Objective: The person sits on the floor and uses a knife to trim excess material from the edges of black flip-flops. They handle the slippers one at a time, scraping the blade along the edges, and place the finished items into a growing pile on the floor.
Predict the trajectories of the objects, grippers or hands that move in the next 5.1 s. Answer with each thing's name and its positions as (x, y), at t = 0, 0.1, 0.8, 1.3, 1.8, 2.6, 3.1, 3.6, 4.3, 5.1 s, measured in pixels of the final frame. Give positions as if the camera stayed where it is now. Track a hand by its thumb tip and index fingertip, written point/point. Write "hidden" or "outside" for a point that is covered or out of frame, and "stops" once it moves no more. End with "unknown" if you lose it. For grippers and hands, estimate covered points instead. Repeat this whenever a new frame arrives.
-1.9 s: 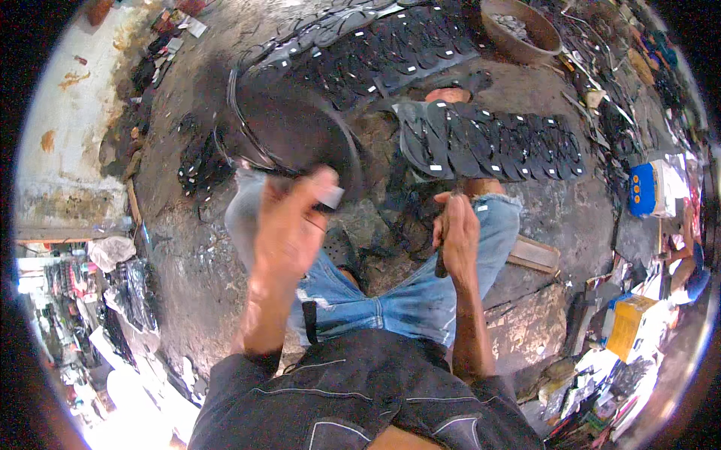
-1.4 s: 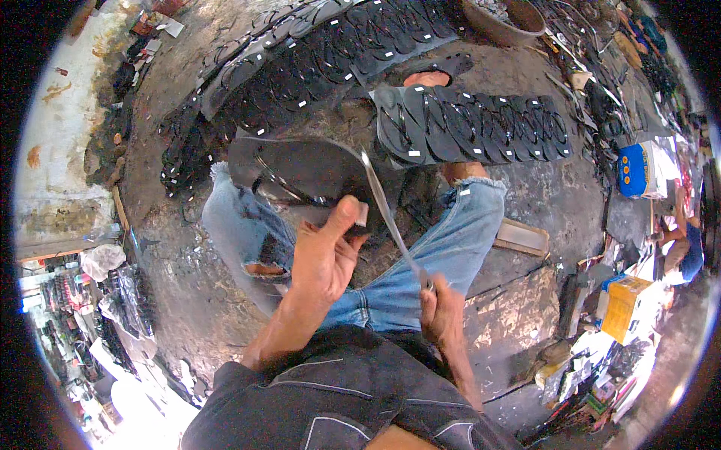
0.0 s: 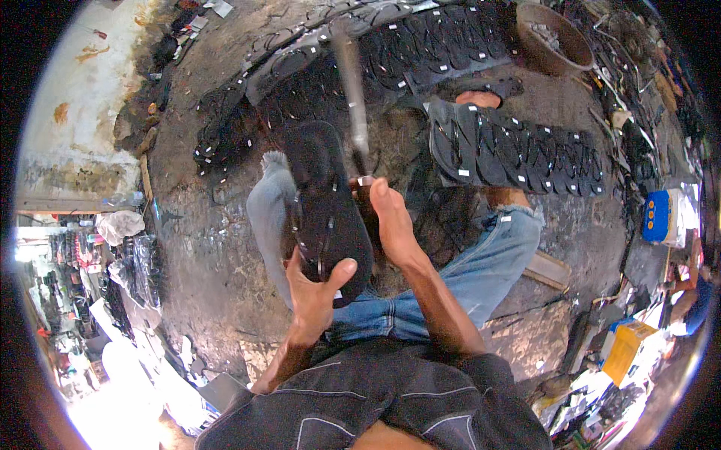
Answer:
long knife with wooden handle: (356, 112) (392, 105) (382, 254) (364, 194) (419, 214) (405, 228) (584, 193) (496, 180) (407, 159) (415, 95)
black flip-flop: (327, 211) (350, 214) (348, 281) (360, 276) (333, 165) (360, 205) (194, 102) hidden hidden hidden
black flip-flop: (449, 146) (449, 146) (449, 146) (449, 146) (449, 146) (449, 146) (449, 146) (395, 122) (405, 123) (367, 145)
sheet of joined black flip-flops: (516, 152) (516, 152) (516, 152) (516, 152) (516, 152) (516, 152) (516, 152) (488, 142) (484, 145) (498, 152)
left hand: (357, 270)/(330, 237) (371, 275)/(338, 235) (329, 209)/(341, 208) (348, 207)/(345, 194) (359, 184)/(365, 172) (400, 270)/(398, 244) (410, 142)/(395, 145) (413, 137)/(395, 136) (406, 143)/(393, 138) (368, 217)/(343, 188)
right hand: (367, 179)/(355, 190) (371, 187)/(364, 188) (414, 309)/(422, 305) (392, 179)/(394, 196) (444, 289)/(440, 281) (430, 239)/(423, 248) (554, 240)/(526, 232) (469, 228)/(466, 227) (407, 185)/(409, 195) (399, 119)/(377, 125)

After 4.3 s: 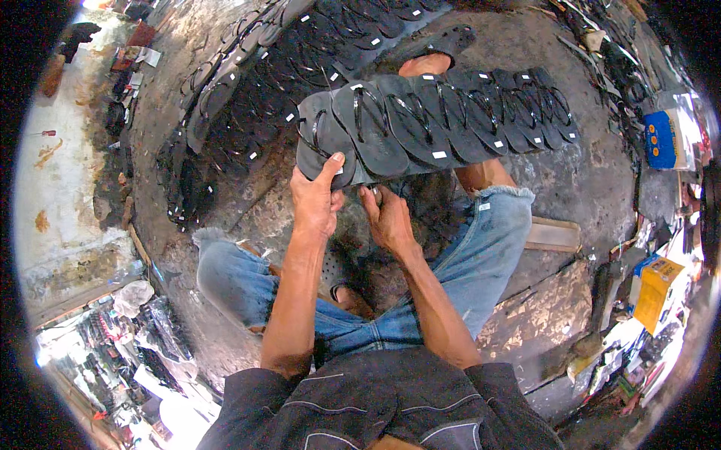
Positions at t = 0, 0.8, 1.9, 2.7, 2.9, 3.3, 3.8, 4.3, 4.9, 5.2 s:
long knife with wooden handle: (358, 163) (336, 95) (356, 297) (280, 138) (420, 101) (387, 259) (297, 250) (311, 252) (312, 162) (359, 304)
black flip-flop: (324, 141) (280, 194) (271, 359) (202, 316) (178, 281) (238, 280) (276, 290) (267, 289) (281, 337) (294, 368)
sheet of joined black flip-flops: (439, 121) (461, 123) stops
left hand: (340, 157)/(328, 152) (311, 266)/(285, 234) (244, 282)/(269, 269) (198, 275)/(211, 234) (213, 239)/(213, 214) (285, 257)/(288, 232) (327, 315)/(319, 281) (290, 296)/(296, 277) (247, 275)/(250, 252) (257, 302)/(272, 285)
right hand: (365, 193)/(374, 201) (323, 133)/(307, 144) (403, 345)/(407, 332) (314, 180)/(320, 183) (421, 219)/(405, 214) (420, 323)/(430, 310) (360, 290)/(365, 281) (360, 299)/(372, 290) (321, 277)/(323, 251) (421, 365)/(426, 353)

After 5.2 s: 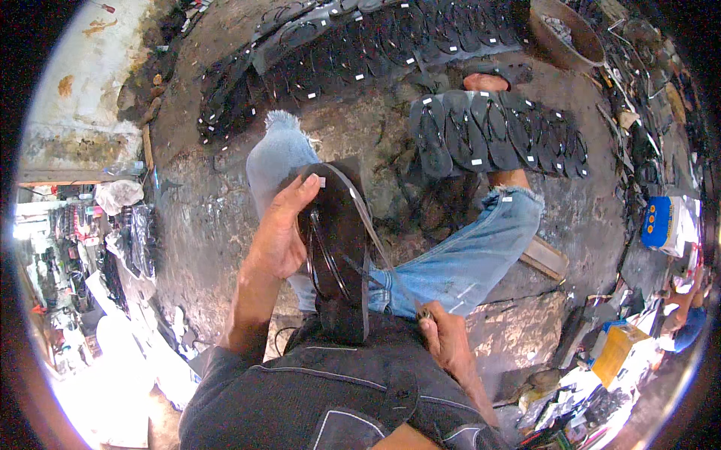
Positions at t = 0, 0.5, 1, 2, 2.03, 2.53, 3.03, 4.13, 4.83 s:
long knife with wooden handle: (377, 245) (329, 172) (494, 151) (600, 203) (601, 211) (486, 145) (420, 139) (403, 99) (403, 81)
black flip-flop: (336, 253) (338, 243) (326, 127) hidden hidden hidden hidden hidden hidden
black flip-flop: (430, 137) (430, 137) (430, 137) (430, 137) (430, 137) (427, 99) (414, 97) (414, 99) (390, 105)
sheet of joined black flip-flops: (499, 135) (499, 135) (499, 135) (499, 135) (499, 135) (500, 125) (489, 120) (487, 124) (500, 130)
left hand: (313, 185)/(329, 180) (335, 195)/(341, 190) (335, 152)/(338, 139) (301, 59)/(311, 67) (347, 76)/(348, 86) (433, 118)/(420, 119) (412, 105)/(403, 106) (412, 109)/(406, 113) (378, 129)/(376, 130)
right hand: (419, 320)/(424, 313) (393, 206)/(400, 207) (476, 215)/(457, 208) (563, 241)/(544, 235) (560, 242)/(542, 235) (459, 196)/(457, 197) (422, 178)/(421, 198) (394, 148)/(406, 128) (400, 103)/(393, 113)

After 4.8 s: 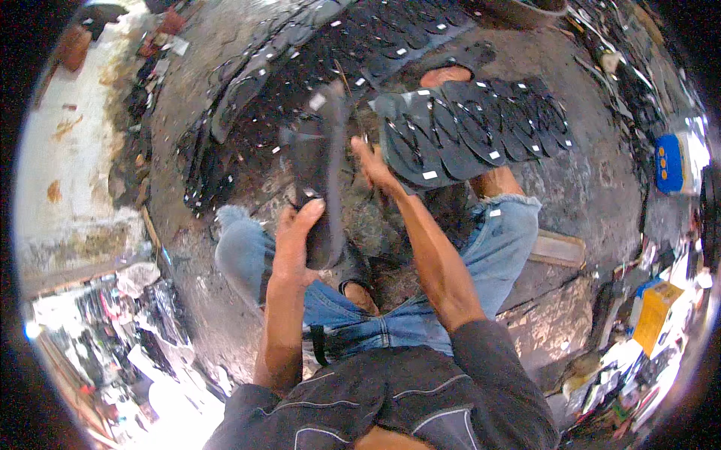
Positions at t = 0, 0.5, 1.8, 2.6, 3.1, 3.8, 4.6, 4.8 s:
long knife with wooden handle: (353, 112) (377, 190) (290, 160) (369, 231) (336, 257) (296, 118) (351, 268) (312, 243)
black flip-flop: (319, 174) (312, 298) (262, 318) (292, 265) (277, 278) (286, 277) (290, 347) (288, 336)
left hand: (323, 195)/(327, 189) (270, 213)/(286, 196) (265, 250)/(271, 230) (352, 285)/(344, 253) (309, 295)/(305, 272) (336, 307)/(313, 276) (285, 269)/(298, 254) (294, 271)/(301, 255)
right hand: (356, 138)/(354, 148) (376, 297)/(379, 282) (353, 205)/(357, 220) (417, 300)/(429, 292) (384, 315)/(388, 308) (306, 191)/(316, 200) (399, 321)/(409, 311) (371, 283)/(390, 279)

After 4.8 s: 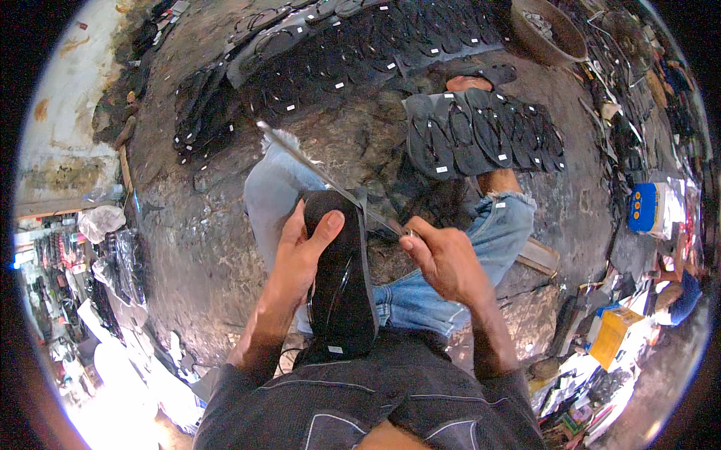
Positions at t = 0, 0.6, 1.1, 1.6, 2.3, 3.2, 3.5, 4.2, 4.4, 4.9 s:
long knife with wooden handle: (344, 193) (490, 128) (417, 228) (507, 172) (519, 256) (530, 268) (542, 283) (408, 168) (405, 152) (385, 91)
black flip-flop: (338, 276) (298, 59) (335, 173) (240, 135) hidden hidden hidden hidden hidden hidden
black flip-flop: (428, 142) (428, 142) (428, 142) (428, 142) (428, 142) (439, 99) (401, 111) stops
sheet of joined black flip-flops: (484, 133) (484, 133) (484, 133) (484, 133) (484, 133) (496, 124) (478, 127) stops
left hand: (335, 212)/(333, 202) (244, 125)/(243, 104) (365, 194)/(367, 174) (296, 176)/(280, 151) (408, 146)/(408, 146) (450, 120)/(433, 108) (425, 130)/(421, 130) (402, 125)/(395, 138) (405, 129)/(398, 139) (402, 131)/(395, 141)
right hand: (402, 240)/(413, 242) (474, 183)/(454, 188) (437, 289)/(442, 285) (483, 229)/(469, 228) (511, 289)/(506, 291) (507, 298)/(519, 288) (520, 289)/(534, 284) (401, 196)/(405, 202) (400, 176)/(408, 181) (387, 151)/(391, 141)

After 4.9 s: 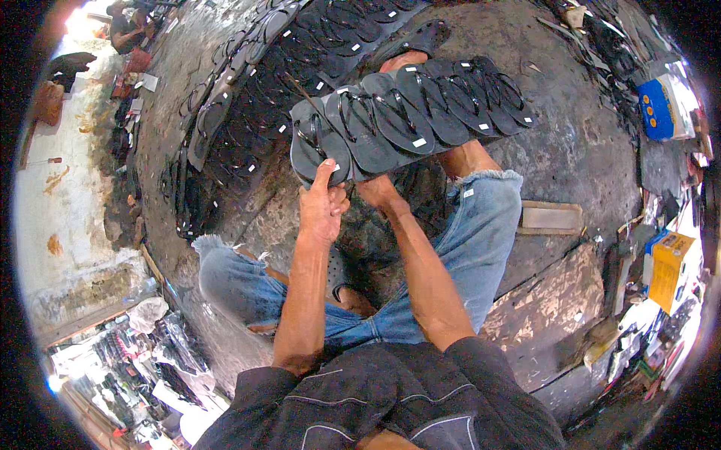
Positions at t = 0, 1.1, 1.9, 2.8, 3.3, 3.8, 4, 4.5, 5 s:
long knife with wooden handle: (321, 116) (354, 40) (357, 285) (457, 139) (377, 251) (265, 260) (295, 185) (267, 217) (282, 142)
black flip-flop: (319, 145) (301, 205) (287, 332) (213, 234) (260, 257) (266, 263) (273, 273) (262, 272) (294, 301)
left hand: (330, 162)/(333, 172) (334, 285)/(316, 258) (251, 281)/(274, 264) (236, 241)/(236, 219) (293, 274)/(295, 255) (308, 310)/(306, 277) (307, 320)/(301, 285) (272, 300)/(283, 290) (274, 292)/(266, 262)
right hand: (348, 174)/(351, 161) (298, 128)/(304, 155) (401, 330)/(408, 316) (446, 230)/(428, 221) (423, 309)/(433, 294) (344, 288)/(360, 285) (350, 257)/(357, 270) (324, 259)/(341, 254) (287, 252)/(295, 224)

